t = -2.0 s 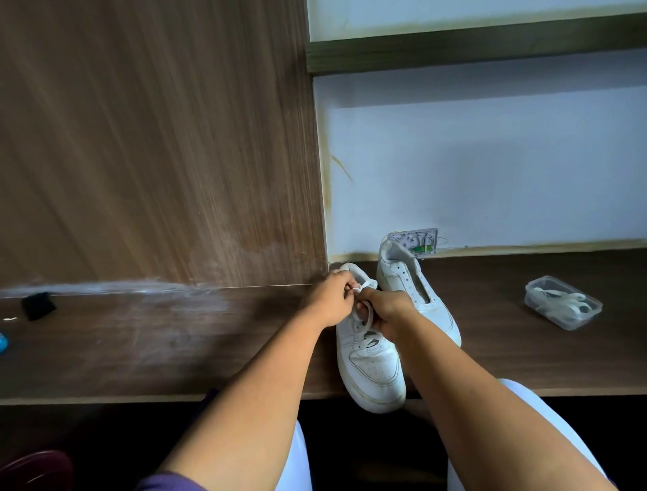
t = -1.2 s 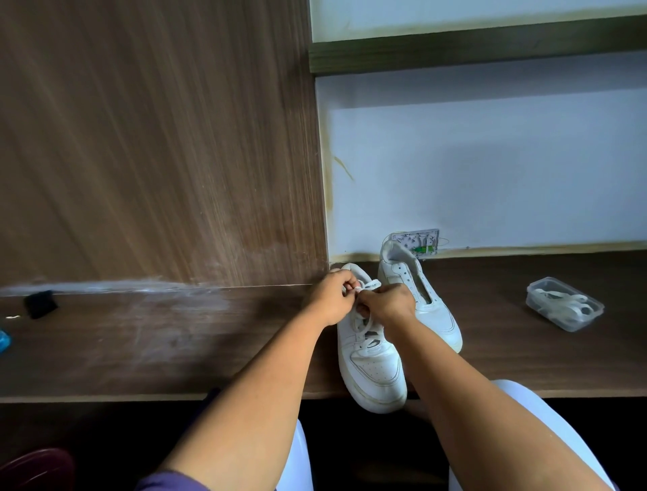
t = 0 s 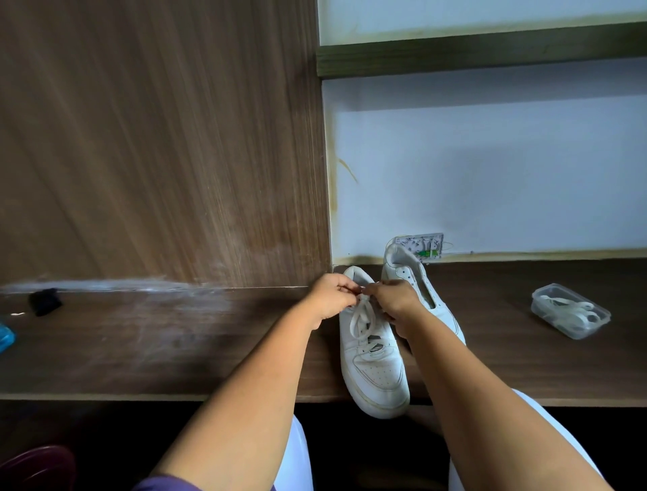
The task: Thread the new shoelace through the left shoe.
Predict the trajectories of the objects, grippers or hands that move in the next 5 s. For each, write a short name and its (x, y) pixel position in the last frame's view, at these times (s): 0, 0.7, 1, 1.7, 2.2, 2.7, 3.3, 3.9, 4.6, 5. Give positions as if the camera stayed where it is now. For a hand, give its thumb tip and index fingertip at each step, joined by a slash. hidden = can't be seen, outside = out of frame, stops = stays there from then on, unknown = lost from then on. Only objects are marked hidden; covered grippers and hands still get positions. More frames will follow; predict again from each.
right hand: (360, 290)/(367, 294) (364, 286)/(364, 293) (362, 288)/(367, 293) (369, 309)/(376, 291) (365, 304)/(371, 299) (367, 302)/(368, 301) (362, 293)/(368, 288) (361, 298)/(360, 295) (371, 277)/(378, 275) (363, 303)/(361, 294)

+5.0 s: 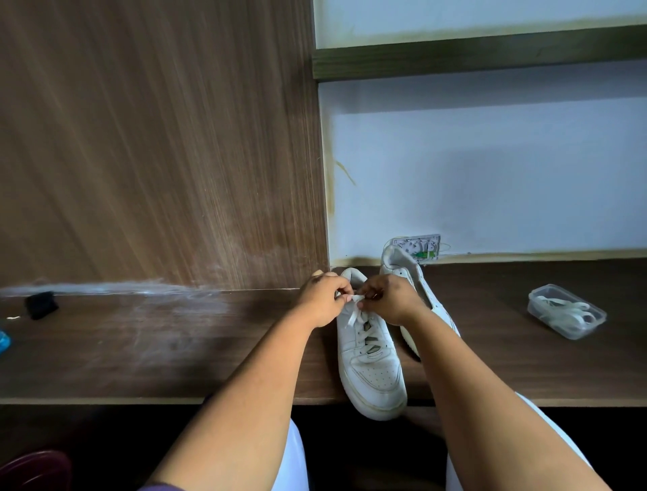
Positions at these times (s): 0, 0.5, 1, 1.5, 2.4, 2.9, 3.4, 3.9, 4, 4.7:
white sneaker: (369, 352) (369, 352) (369, 352) (369, 352) (369, 352) (369, 352) (369, 352) (370, 352) (368, 347) (356, 326)
white sneaker: (420, 293) (420, 293) (420, 293) (420, 293) (420, 293) (420, 293) (420, 293) (420, 293) (420, 293) (423, 306)
left hand: (349, 294)/(352, 296) (354, 297)/(356, 293) (358, 297)/(367, 284) (358, 294)/(356, 303) (355, 300)/(356, 298) (352, 301)/(352, 299) (346, 299)/(348, 301) (353, 331)/(338, 328) (351, 329)/(338, 333) (412, 309)/(403, 281)
right hand: (360, 305)/(358, 295) (366, 305)/(362, 297) (371, 308)/(372, 284) (361, 312)/(364, 298) (367, 306)/(371, 307) (363, 314)/(369, 307) (368, 307)/(370, 307) (353, 327)/(377, 316) (352, 323)/(375, 308) (406, 329)/(439, 308)

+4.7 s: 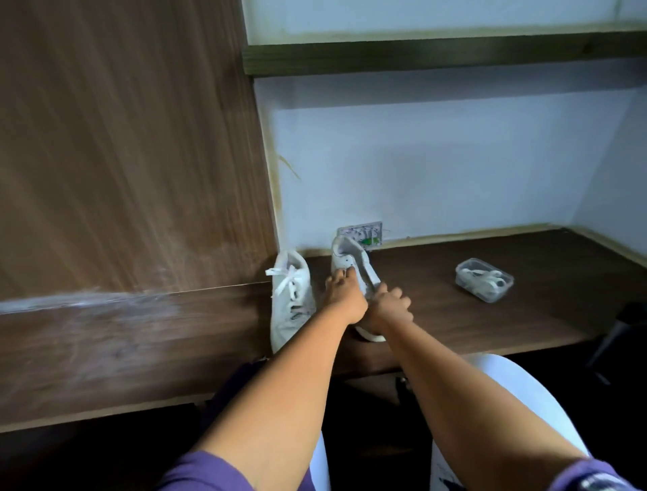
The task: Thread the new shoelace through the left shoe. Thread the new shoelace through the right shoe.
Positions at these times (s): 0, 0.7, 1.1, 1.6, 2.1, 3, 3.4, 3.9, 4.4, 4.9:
white sneaker: (360, 283) (372, 297) stops
white shoelace: (483, 280) (481, 275) (480, 240) (381, 243) (358, 261) (332, 248) (358, 293) (356, 239) (334, 286) (344, 323)
left hand: (358, 291)/(349, 266) (425, 274)/(418, 274) (430, 264)/(423, 256) (361, 240)/(370, 241) (281, 232)/(294, 234) (238, 235)/(247, 239) (293, 251)/(282, 253) (324, 215)/(321, 229) (294, 251)/(271, 252) (376, 275)/(379, 281)
right hand: (355, 310)/(383, 288) (498, 281)/(491, 274) (467, 220)/(467, 221) (416, 232)/(415, 219) (454, 244)/(450, 251) (416, 262)/(418, 271) (424, 245)/(420, 245) (389, 258)/(388, 264) (393, 265)/(398, 273) (379, 275)/(385, 278)

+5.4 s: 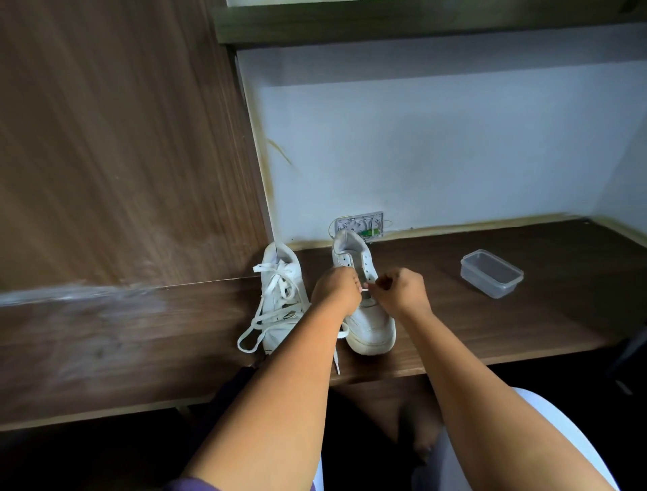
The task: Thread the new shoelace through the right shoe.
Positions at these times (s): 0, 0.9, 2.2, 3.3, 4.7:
white sneaker: (365, 298) (367, 298) (365, 298) (360, 298) (361, 328)
white shoelace: (275, 320) (276, 319) (279, 318) (409, 297) (370, 290)
left hand: (352, 287)/(359, 293) (357, 288)/(361, 290) (366, 290)/(368, 294) (360, 285)/(355, 289) (322, 160)/(346, 157)
right hand: (367, 285)/(379, 292) (380, 284)/(379, 290) (381, 294)/(383, 293) (457, 234)/(452, 246) (507, 55)/(473, 82)

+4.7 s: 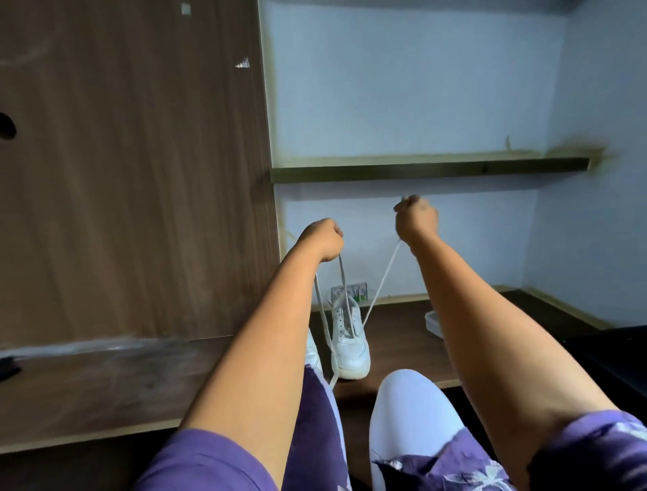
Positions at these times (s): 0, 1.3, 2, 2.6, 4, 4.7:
white shoelace: (356, 309) (363, 253) (375, 231) (383, 230) (372, 368) (373, 381)
left hand: (330, 241)/(341, 240) (361, 118)/(376, 93) (391, 15)/(396, 46) (418, 31)/(407, 40) (352, 292)/(352, 293) (346, 336)/(341, 337)
right hand: (406, 201)/(397, 209) (488, 46)/(461, 16) (473, 5)/(436, 22) (442, 3)/outside (352, 285)/(347, 298) (359, 339)/(355, 338)

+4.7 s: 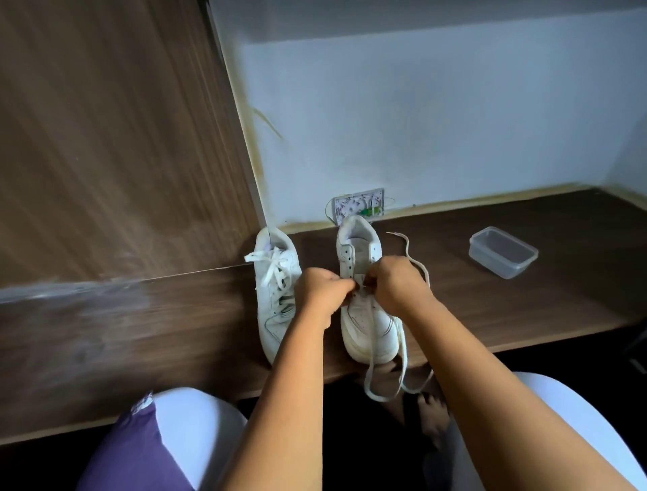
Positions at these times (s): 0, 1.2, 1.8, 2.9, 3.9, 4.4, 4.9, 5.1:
white shoelace: (398, 352) (400, 352) (399, 346) (349, 295) (356, 302) (351, 293) (326, 278) (327, 298)
left hand: (357, 287)/(349, 291) (343, 286)/(341, 290) (359, 291)/(341, 290) (331, 286)/(325, 293) (355, 323)/(357, 315) (347, 295)/(348, 301) (283, 268)/(277, 273) (301, 255)/(300, 264)
right hand: (376, 285)/(369, 283) (364, 296)/(362, 277) (364, 282)/(366, 286) (374, 277)/(362, 283) (357, 292)/(365, 289) (356, 290)/(360, 288) (366, 285)/(370, 282) (341, 270)/(338, 256)

